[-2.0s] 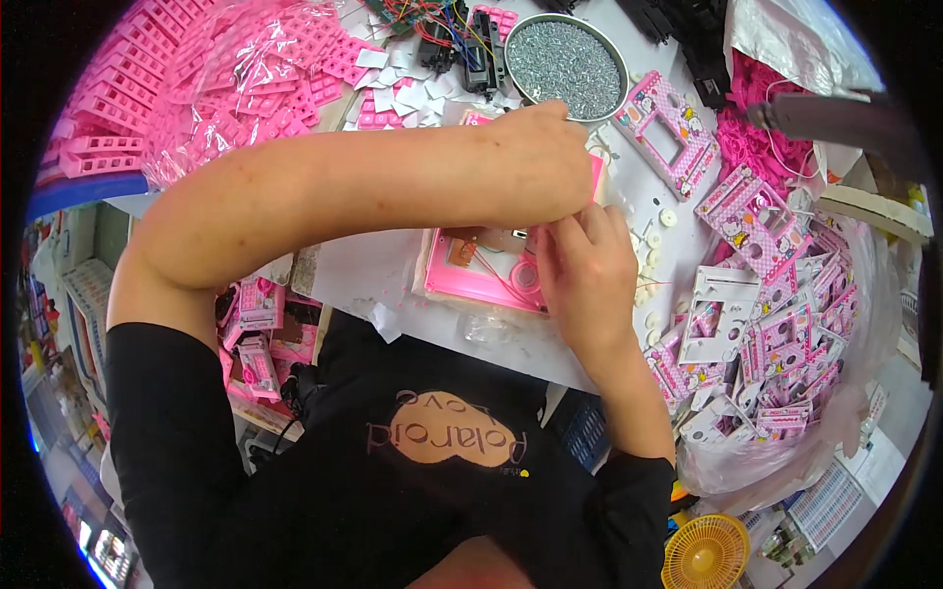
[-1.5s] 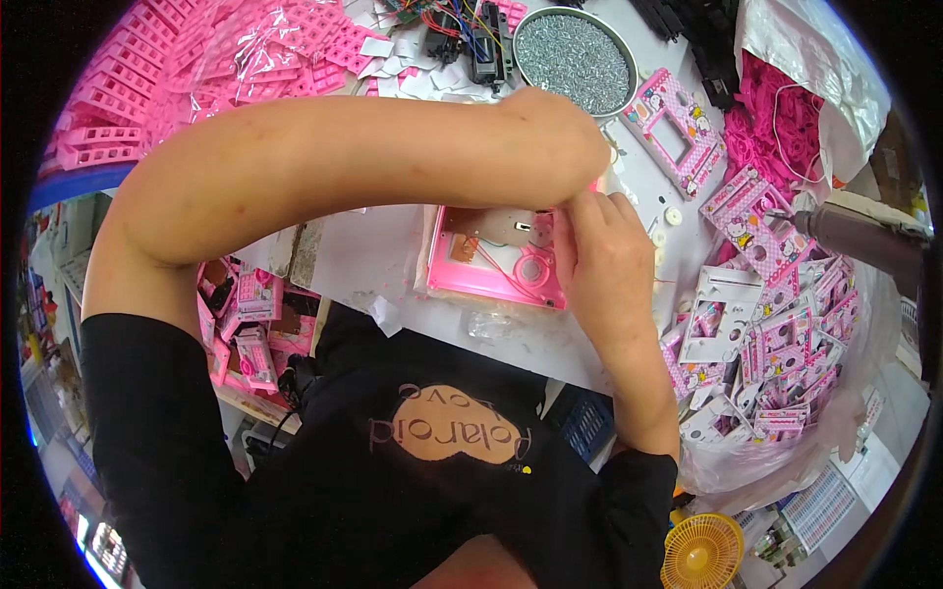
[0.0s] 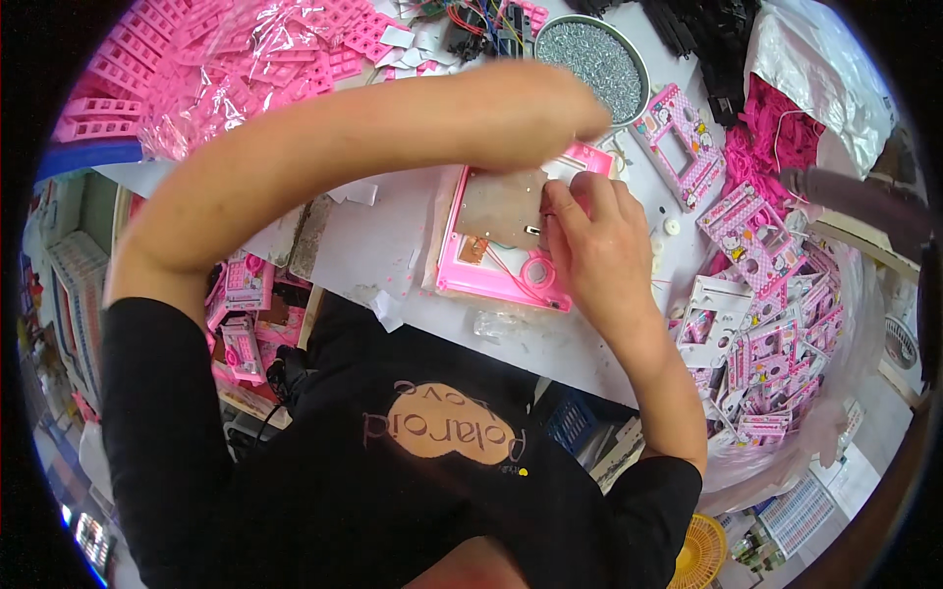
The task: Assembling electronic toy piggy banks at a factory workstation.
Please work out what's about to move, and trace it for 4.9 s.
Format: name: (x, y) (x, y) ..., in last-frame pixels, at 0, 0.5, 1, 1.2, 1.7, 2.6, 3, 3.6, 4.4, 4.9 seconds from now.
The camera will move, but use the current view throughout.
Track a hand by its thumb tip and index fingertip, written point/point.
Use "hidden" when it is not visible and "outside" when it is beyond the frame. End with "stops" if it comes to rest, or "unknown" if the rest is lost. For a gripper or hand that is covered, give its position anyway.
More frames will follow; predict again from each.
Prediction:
black plastic roller mechanism: (510, 32) (510, 32) (510, 32) (510, 32) (517, 39) (541, 183) (540, 176) (524, 206) (524, 217) (529, 221)
left hand: (565, 137)/(572, 130) (522, 132)/(533, 114) (521, 150)/(530, 130) (518, 156)/(522, 147) (498, 158)/(501, 150) (510, 174)/(511, 161) (509, 163)/(510, 149) (496, 170)/(493, 157) (511, 179)/(507, 172) (523, 183)/(508, 170)
right hand: (557, 225)/(556, 184) (570, 168)/(578, 133) (547, 157)/(549, 145) (550, 168)/(552, 145) (514, 61)/outside (561, 217)/(584, 155) (571, 216)/(590, 147) (548, 231)/(551, 173) (541, 242)/(535, 196) (539, 246)/(539, 186)

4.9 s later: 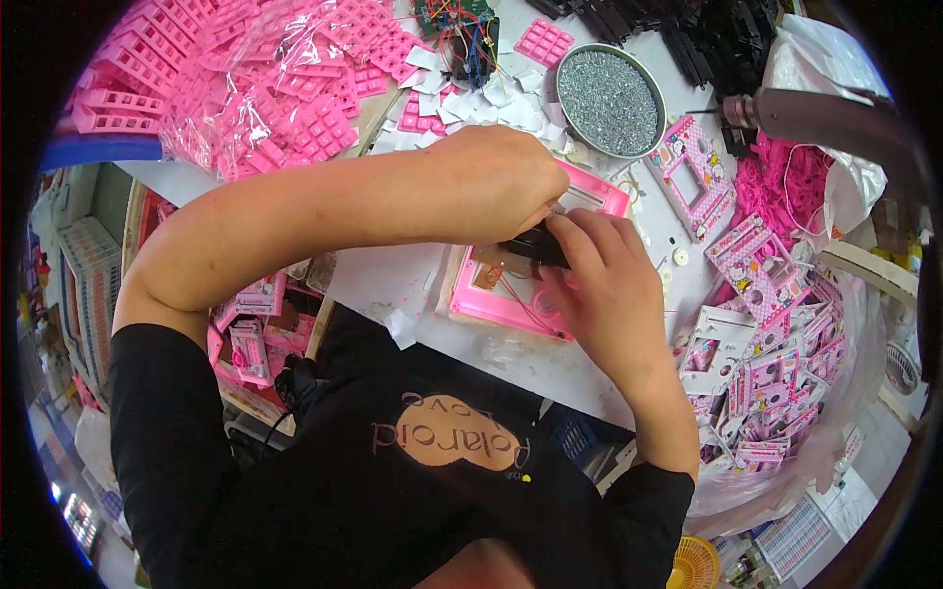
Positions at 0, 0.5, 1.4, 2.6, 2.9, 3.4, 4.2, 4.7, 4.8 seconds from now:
grey electric screwdriver: (832, 122) (841, 180) (776, 390) (729, 320) (719, 298) (857, 171) stops
black plastic roller mechanism: (541, 246) (531, 238) (551, 235) (538, 246) (537, 249) (594, 206) (562, 189) stops
left hand: (539, 211)/(525, 198) (601, 116)/(598, 111) (521, 272)/(542, 266) (501, 271)/(519, 228) (498, 269)/(516, 229) (497, 245)/(515, 189) (512, 237)/(535, 168) (505, 216)/(534, 161) (510, 200)/(533, 150)
right hand: (551, 273)/(554, 215) (866, 186)/(853, 126) (728, 434)/(810, 334) (590, 268)/(628, 230) (560, 315)/(614, 162) (597, 244)/(606, 195) (579, 221)/(587, 181) (582, 216)/(587, 168) (617, 213)/(621, 169)

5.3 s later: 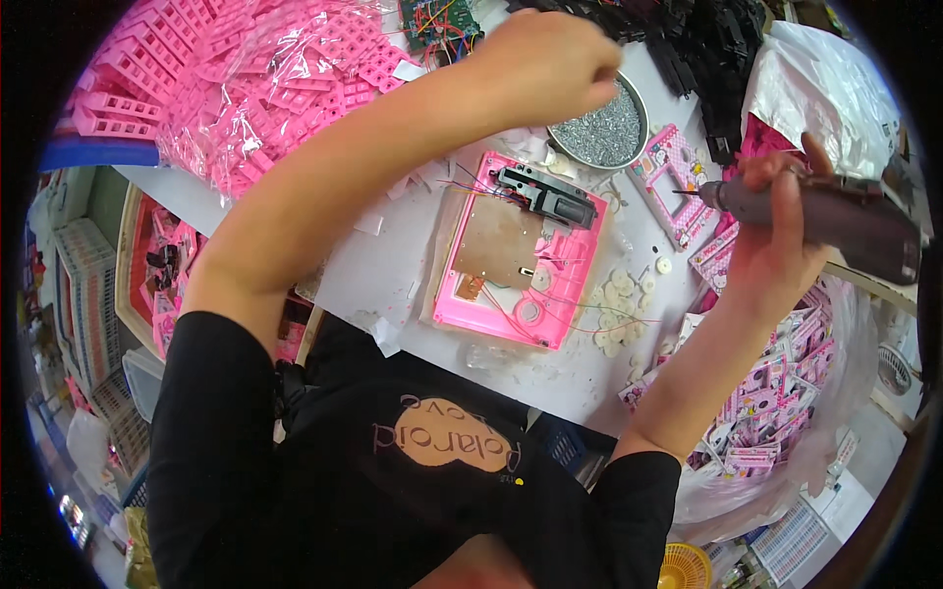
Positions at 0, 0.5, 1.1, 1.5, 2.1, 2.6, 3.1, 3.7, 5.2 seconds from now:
grey electric screwdriver: (813, 215) (863, 248) (863, 248) (863, 248) (863, 248) (794, 189) (799, 299) (775, 366) (797, 254)
black plastic roller mechanism: (545, 196) (546, 194) (552, 188) (544, 190) (544, 192) (544, 192) (544, 192) (544, 192) (575, 208)
left hand: (598, 91)/(589, 78) (488, 214)/(486, 191) (498, 208)/(494, 195) (484, 207)/(489, 196) (547, 138)/(558, 117) (602, 116)/(595, 110) (589, 188)/(591, 175) (546, 276)/(563, 268) (565, 202)/(577, 186)
right hand: (789, 181)/(793, 130) (561, 220)/(574, 183) (560, 217)/(580, 195) (562, 217)/(572, 192) (786, 303)/(820, 261) (761, 150)/(753, 97) (782, 265)/(797, 181) (744, 399)/(776, 317) (735, 217)/(743, 160)

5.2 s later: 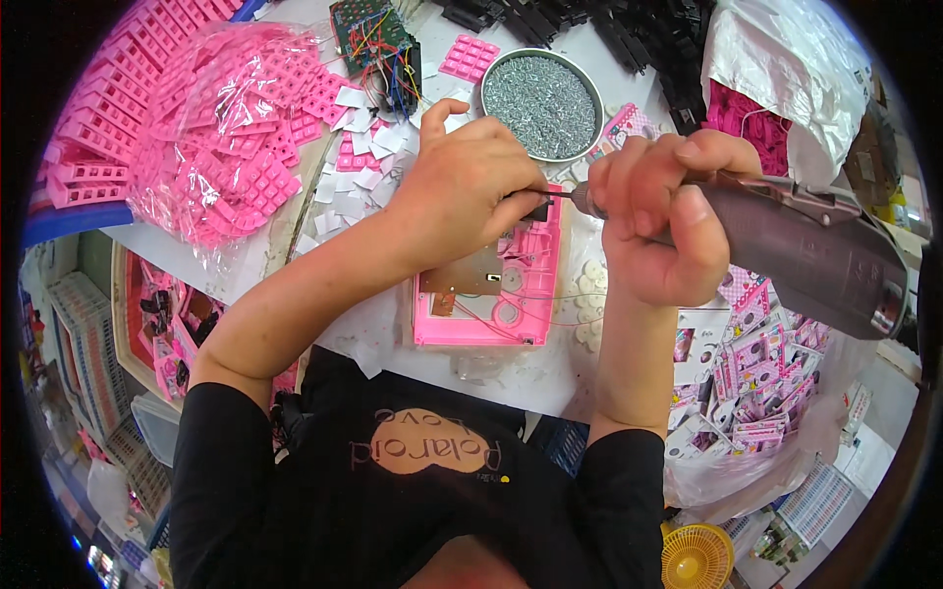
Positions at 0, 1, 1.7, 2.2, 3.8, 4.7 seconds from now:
grey electric screwdriver: (759, 236) (724, 147) (835, 248) stops
round magenta knob: hidden hidden (708, 160) (522, 294) (507, 287) (507, 287)
Hello Kitty printed faceplate: (631, 133) (631, 133) (631, 133) (631, 133) (631, 133) (661, 176)
left hand: (525, 204)/(534, 186) (508, 220)/(530, 173) (275, 378)/(289, 327) (516, 308)/(524, 246) unknown
right hand: (687, 201)/(692, 135) (578, 160)/(586, 105) (700, 155)/(706, 148) (536, 281)/(543, 266) (587, 247)/(592, 216) (620, 204)/(632, 178)

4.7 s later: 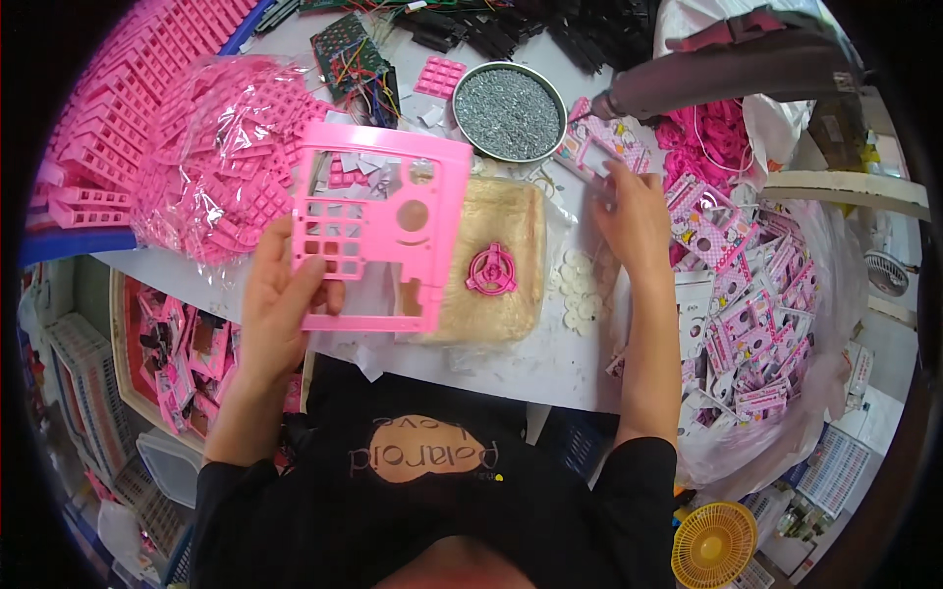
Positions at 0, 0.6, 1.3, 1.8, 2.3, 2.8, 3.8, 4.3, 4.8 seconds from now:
pink panel with keypad holes: (376, 228) (402, 202) (431, 217) (415, 238) (412, 248) (403, 238) (422, 251) (444, 221) (511, 172)
Hello Kitty printed faceplate: (611, 155) (466, 198) (417, 239) (393, 252) (387, 260) (386, 259) (419, 264) (439, 241) (495, 205)
left hand: (313, 256)/(313, 217) (322, 228)/(366, 195) (347, 248)/(319, 169) (390, 270)/(305, 180) (385, 268)/(316, 186) (397, 275)/(317, 198) (327, 165)/(367, 183) (317, 165)/(366, 188) (411, 208)/(411, 194)
right hand: (589, 194)/(596, 169) (447, 280)/(446, 243) (465, 255)/(475, 189) (442, 272)/(451, 215) (438, 280)/(450, 218) (416, 291)/(440, 218) (466, 330)/(463, 255) (484, 308)/(483, 238) (531, 263)/(529, 214)

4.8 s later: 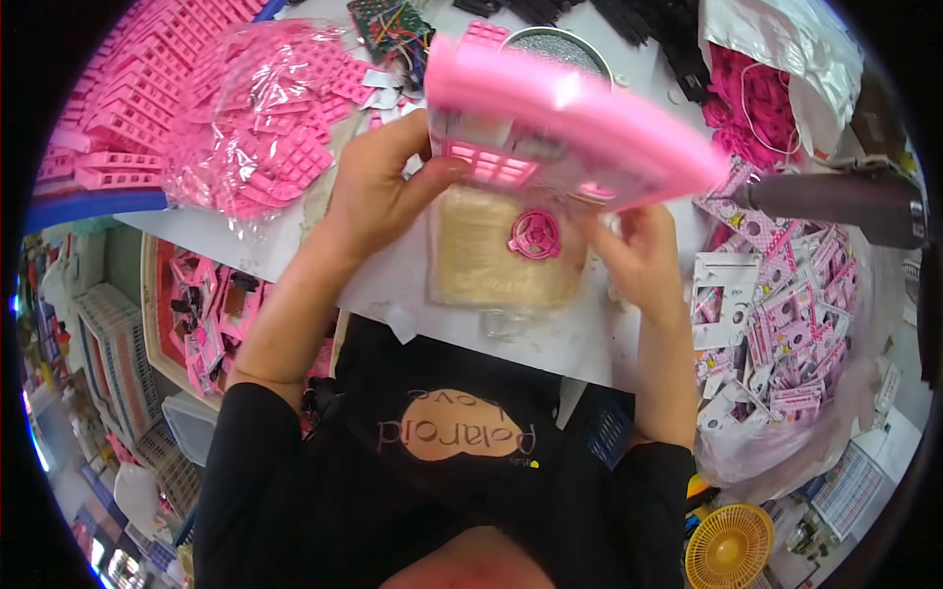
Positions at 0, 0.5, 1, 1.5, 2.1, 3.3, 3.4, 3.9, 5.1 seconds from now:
grey electric screwdriver: (832, 199) (832, 199) (832, 199) (832, 199) (832, 199) (714, 269) (701, 258) (658, 224) (823, 133)
pink panel with keypad holes: (560, 130) (513, 217) stops
green and brown circuit board with wires: (383, 17) (383, 17) (383, 17) (383, 17) (383, 17) (383, 17) (383, 17) (383, 17) (499, 109)
left hand: (455, 162)/(455, 148) (446, 225)/(485, 204) (487, 276)/(511, 257) (496, 238)/(493, 228) (554, 82)/(550, 85) (540, 252)/(532, 231) (538, 255)/(531, 231) (515, 253)/(529, 226) (457, 137)/(503, 108)
right hand: (577, 228)/(578, 177) (557, 256)/(558, 194) (661, 204)/(666, 197) (550, 235)/(558, 225) (608, 203)/(639, 191) (623, 249)/(645, 199) (615, 241)/(637, 198) (572, 236)/(585, 193) (575, 156)/(524, 138)

